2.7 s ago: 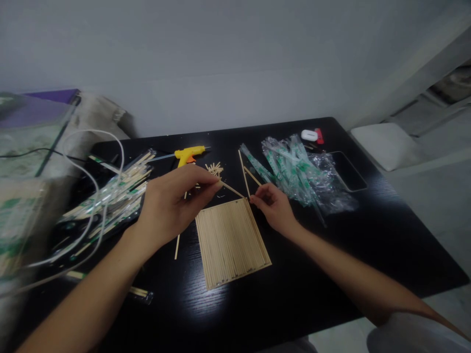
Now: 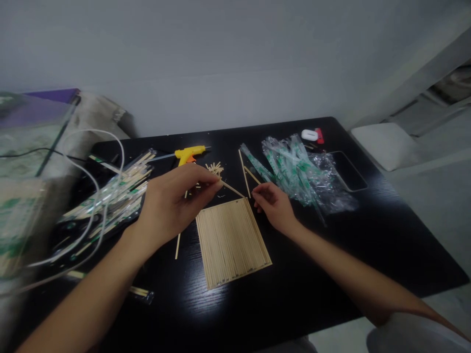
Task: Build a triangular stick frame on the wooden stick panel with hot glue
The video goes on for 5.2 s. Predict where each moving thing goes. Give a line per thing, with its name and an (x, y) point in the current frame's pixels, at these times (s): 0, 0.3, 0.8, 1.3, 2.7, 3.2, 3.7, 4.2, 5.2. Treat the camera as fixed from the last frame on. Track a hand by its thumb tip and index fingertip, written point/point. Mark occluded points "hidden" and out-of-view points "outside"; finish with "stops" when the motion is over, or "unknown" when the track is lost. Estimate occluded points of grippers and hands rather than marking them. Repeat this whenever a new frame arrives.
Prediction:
long wooden stick: (244, 174) (244, 174) (242, 174) (240, 167) hidden hidden hidden (214, 196) (215, 197)
left hand: (218, 184)/(218, 186) (217, 184)/(218, 181) (218, 188)/(215, 178) (208, 180)/(204, 169) (223, 200)/(223, 195) (218, 196)/(223, 194) (221, 192)/(222, 189) (219, 189)/(217, 184) (219, 188)/(215, 186)
right hand: (252, 194)/(255, 193) (253, 194)/(255, 193) (249, 185)/(248, 182) (254, 183)/(251, 178) (226, 199)/(222, 167) (219, 202)/(217, 188) (215, 198)/(215, 186) (214, 195)/(218, 188) (214, 194)/(216, 190)

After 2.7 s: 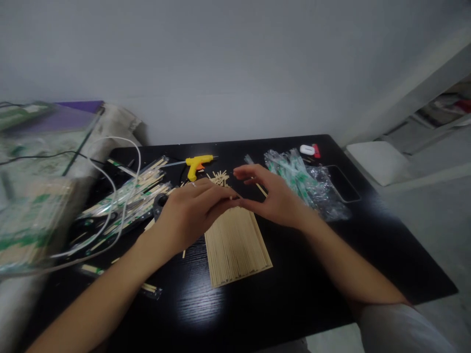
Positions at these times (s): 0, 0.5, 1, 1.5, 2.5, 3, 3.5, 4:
left hand: (235, 201)/(234, 197) (229, 198)/(233, 197) (232, 194)/(233, 192) (230, 192)/(228, 188) (230, 191)/(226, 190) stops
right hand: (236, 201)/(233, 174) (229, 204)/(227, 191) (226, 200)/(226, 190) (225, 197)/(228, 192) (225, 197)/(227, 193) (226, 197)/(225, 192) (226, 196)/(225, 194) (226, 197)/(227, 196)

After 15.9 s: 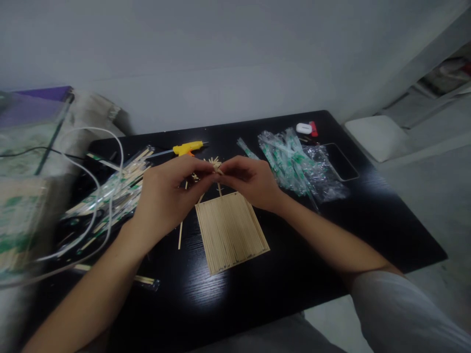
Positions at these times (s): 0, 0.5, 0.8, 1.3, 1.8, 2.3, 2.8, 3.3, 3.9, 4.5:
long wooden stick: (219, 183) (219, 183) (219, 183) (220, 182) (225, 178) (263, 235) (256, 245) (261, 246) (246, 237) (248, 236)
black cutting pliers: hidden hidden hidden hidden (147, 217) (147, 217) (147, 217) (139, 216) (210, 241) (219, 243)
right hand: (216, 181)/(217, 175) (215, 181)/(216, 176) (215, 182)/(217, 177) (215, 179)/(215, 173) (226, 171)/(225, 168) (252, 209)/(254, 209) (224, 226)/(225, 223) (232, 222)/(241, 216) (228, 231)/(251, 231) (229, 236)/(256, 231)

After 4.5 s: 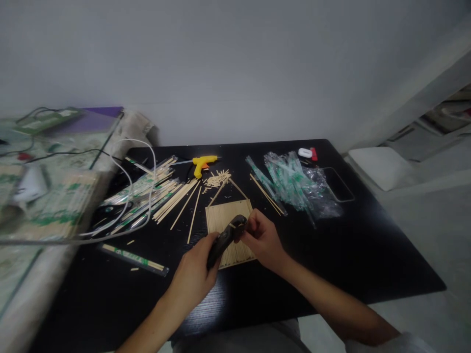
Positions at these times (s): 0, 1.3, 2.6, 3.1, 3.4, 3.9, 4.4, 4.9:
long wooden stick: (249, 233) (259, 287) hidden hidden hidden hidden hidden hidden
black cutting pliers: (223, 242) (213, 246) (174, 228) hidden hidden hidden hidden hidden
short cut wooden stick piece: hidden (226, 238) (230, 193) stops
left hand: (217, 253)/(223, 239) (207, 248)/(195, 266) (181, 229)/(176, 217) (223, 192)/(223, 174) (230, 193)/(229, 185) (230, 193)/(229, 183) (227, 189)/(224, 183) (225, 189)/(223, 180)
right hand: (234, 230)/(255, 231) (229, 252)/(221, 234) (228, 197)/(230, 194) (230, 192)/(230, 190) (231, 191)/(230, 190) (227, 191)/(228, 190) (229, 183)/(225, 171) (226, 180)/(224, 175)

